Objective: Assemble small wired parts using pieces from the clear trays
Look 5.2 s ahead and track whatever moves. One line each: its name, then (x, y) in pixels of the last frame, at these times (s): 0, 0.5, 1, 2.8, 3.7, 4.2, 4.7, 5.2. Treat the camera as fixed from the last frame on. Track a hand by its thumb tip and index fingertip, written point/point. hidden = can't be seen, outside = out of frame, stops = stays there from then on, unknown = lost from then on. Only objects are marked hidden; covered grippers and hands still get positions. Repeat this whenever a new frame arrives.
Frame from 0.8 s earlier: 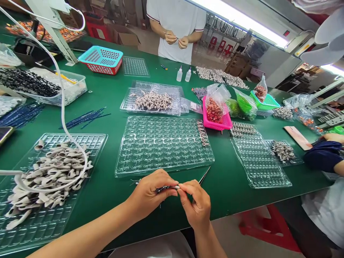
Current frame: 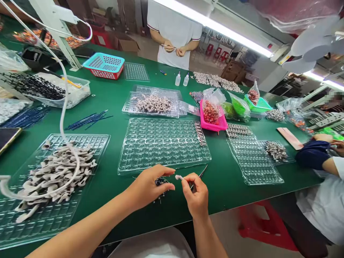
small beige plastic shell: (179, 177) (179, 177) (171, 181) (196, 143) hidden hidden hidden hidden
left hand: (174, 184)/(175, 173) (172, 178)/(175, 179) (163, 180)/(163, 185) (195, 145)/(196, 144) (207, 139)/(206, 139) (171, 166)/(171, 162) (167, 168)/(167, 169) (169, 176)/(171, 181)
right hand: (185, 181)/(183, 184) (184, 181)/(182, 186) (181, 183)/(177, 177) (178, 192)/(173, 189) unknown

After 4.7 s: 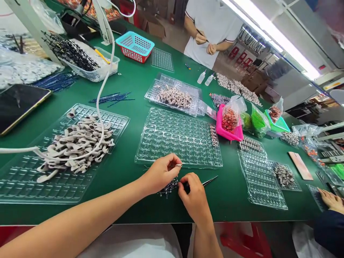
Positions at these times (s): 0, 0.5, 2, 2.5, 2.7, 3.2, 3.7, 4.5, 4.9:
small beige plastic shell: (178, 166) hidden hidden hidden hidden hidden (180, 172) (182, 175) (182, 174)
left hand: (181, 167)/(181, 168) (182, 176)/(183, 181) (189, 180)/(182, 186) (189, 180)/(181, 185) (192, 182)/(182, 186) (192, 182)/(182, 186) (186, 174)/(187, 175) (187, 180)/(189, 174) (186, 177)/(186, 172)
right hand: (183, 184)/(182, 186) (194, 187)/(193, 186) (190, 188)/(191, 187) (191, 188)/(192, 187) (192, 188)/(191, 187) (194, 190)/(193, 190) (197, 187)/(195, 187) (194, 186)/(193, 184) (193, 186)/(192, 184)

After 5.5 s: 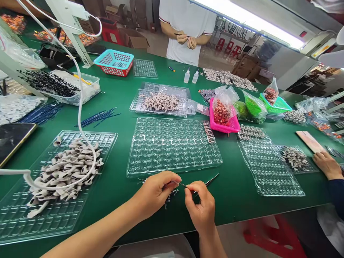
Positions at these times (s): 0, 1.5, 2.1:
small beige plastic shell: (176, 182) (184, 191) (184, 187)
left hand: (175, 182)/(181, 182) (182, 195)/(187, 191) (183, 194)/(185, 182)

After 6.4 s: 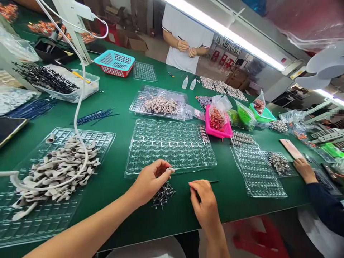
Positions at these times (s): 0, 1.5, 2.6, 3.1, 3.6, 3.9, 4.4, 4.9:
small beige plastic shell: (170, 170) hidden hidden hidden hidden hidden hidden (174, 180)
small dark part with thin wire: hidden (177, 191) (179, 188) (181, 188) (181, 190) (182, 186) (185, 184) (183, 183)
left hand: (172, 170)/(171, 171) (177, 187)/(171, 195) (179, 185)/(172, 191) (179, 186)/(173, 191) (180, 188)/(173, 193) (176, 180)/(176, 186) (180, 184)/(181, 184) (179, 183)/(179, 179)
right hand: (194, 190)/(187, 185) (183, 194)/(180, 194) (184, 192)/(182, 192) (185, 193)/(183, 194) (186, 193)/(182, 196) (189, 191)/(186, 191) stops

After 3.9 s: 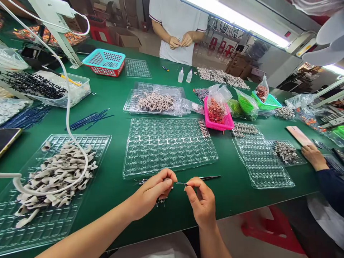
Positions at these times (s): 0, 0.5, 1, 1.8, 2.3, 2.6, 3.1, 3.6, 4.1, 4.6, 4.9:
small beige plastic shell: hidden hidden (173, 178) (173, 178) (173, 178) (174, 180) (176, 184) (179, 184) (180, 185) (173, 175) (166, 164)
left hand: (174, 179)/(175, 185) (179, 182)/(181, 182) (178, 181)/(179, 177) (178, 182)/(179, 177) (177, 182)/(178, 177) (177, 183)/(175, 181) (177, 187)/(178, 183) (180, 186)/(182, 183) (180, 187)/(183, 185) (176, 176)/(177, 175) (168, 166)/(169, 165)
right hand: (189, 188)/(187, 189) (191, 188)/(189, 186) (189, 188)/(187, 188) (188, 189)/(187, 188) (188, 187)/(187, 188) (186, 188)/(185, 188) (183, 188)/(181, 190) (186, 188)/(182, 185) (186, 190)/(183, 187) (184, 190)/(184, 177) (184, 188)/(181, 178)

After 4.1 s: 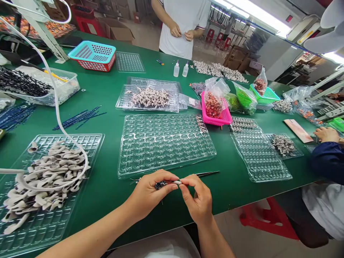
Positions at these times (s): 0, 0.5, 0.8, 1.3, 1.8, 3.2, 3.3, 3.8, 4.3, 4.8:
small beige plastic shell: (177, 183) (170, 172) (162, 162) (154, 150) (149, 148) (151, 149) (152, 149) (152, 149) (152, 152) (157, 157)
left hand: (178, 184)/(180, 182) (173, 173)/(174, 172) (164, 163)/(165, 163) (151, 152)/(156, 152) (147, 149)/(154, 150) (149, 150)/(157, 151) (149, 150)/(157, 151) (150, 151)/(156, 152) (151, 152)/(157, 153) (157, 158)/(159, 156)
right hand: (184, 187)/(181, 185) (182, 187)/(182, 174) (182, 185)/(179, 176) (167, 163)/(157, 151) (164, 159)/(155, 147) (164, 161)/(154, 149) (164, 161)/(154, 149) (163, 161)/(153, 149) (172, 155)/(175, 134) (164, 158)/(160, 153)

